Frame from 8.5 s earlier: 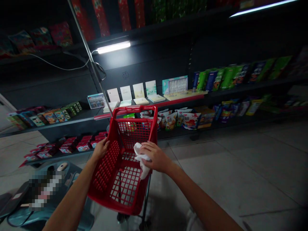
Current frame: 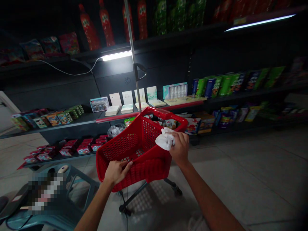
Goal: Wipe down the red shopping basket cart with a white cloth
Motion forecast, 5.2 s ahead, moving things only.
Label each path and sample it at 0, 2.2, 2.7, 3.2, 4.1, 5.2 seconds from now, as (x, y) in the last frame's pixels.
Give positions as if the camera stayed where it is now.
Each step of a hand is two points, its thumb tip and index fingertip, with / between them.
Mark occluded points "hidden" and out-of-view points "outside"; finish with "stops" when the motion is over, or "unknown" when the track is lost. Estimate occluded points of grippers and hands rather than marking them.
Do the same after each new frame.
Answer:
red shopping basket cart: (140, 151) (138, 152) (138, 152) (138, 149) (134, 155) (116, 159)
white cloth: (165, 139) (146, 159) (183, 146) (146, 179) (173, 139) (142, 130)
left hand: (131, 163)/(127, 171) (118, 155)/(122, 163) (115, 153)/(121, 159) (117, 155)/(123, 156) (102, 180)/(111, 181) (48, 171)/(59, 163)
right hand: (170, 139)/(169, 135) (148, 160)/(146, 153) (189, 146)/(188, 140) (152, 193)/(143, 183) (171, 146)/(171, 144) (142, 122)/(142, 122)

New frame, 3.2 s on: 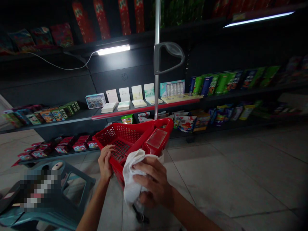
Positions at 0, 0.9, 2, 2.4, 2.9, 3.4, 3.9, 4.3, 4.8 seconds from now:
red shopping basket cart: (131, 146) (125, 153) (107, 157) (76, 162) (98, 153) (107, 154) stops
white cloth: (134, 176) (164, 136) (134, 128) (109, 155) (100, 162) (127, 151) (140, 144) (138, 144) (117, 151)
left hand: (109, 152)/(116, 153) (91, 178)/(100, 179) (35, 170)/(48, 161) (78, 199)/(84, 188) (91, 176)/(89, 170) (75, 168)/(72, 169) (70, 161)/(67, 156) (69, 161)/(66, 151) (70, 160)/(71, 158)
right hand: (140, 190)/(131, 181) (162, 143)/(162, 141) (133, 120)/(133, 119) (110, 150)/(112, 146) (98, 165)/(98, 162) (127, 152)/(125, 149) (139, 143)/(138, 143) (138, 145)/(137, 142) (119, 156)/(112, 148)

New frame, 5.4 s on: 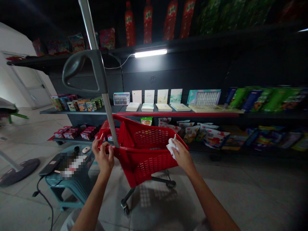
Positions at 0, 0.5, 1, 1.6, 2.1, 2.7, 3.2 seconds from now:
red shopping basket cart: (142, 148) (141, 147) (142, 149) (139, 147) (144, 143) stops
white cloth: (172, 147) (141, 150) (169, 147) (167, 152) (140, 158) (132, 178) (142, 164)
left hand: (110, 146)/(109, 144) (113, 148)/(110, 146) (114, 147)/(110, 145) (117, 148)/(113, 146) (125, 147)/(122, 145) (128, 147)/(125, 144) (128, 148)/(124, 146)
right hand: (173, 148)/(171, 140) (142, 158)/(140, 144) (176, 152)/(171, 144) (166, 151)/(171, 146) (140, 163)/(140, 158) (139, 184)/(136, 179) (148, 164)/(147, 157)

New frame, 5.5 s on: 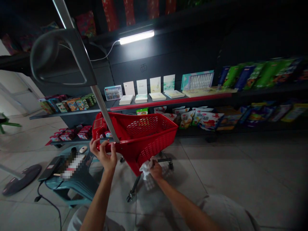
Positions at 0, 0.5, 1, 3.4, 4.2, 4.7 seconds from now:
white cloth: hidden (167, 134) (166, 144) (165, 160) (143, 178) (177, 158)
left hand: (113, 144)/(110, 143) (113, 142)/(109, 142) (104, 139)/(103, 139) (122, 147)/(115, 138) (127, 148)/(119, 140) unknown

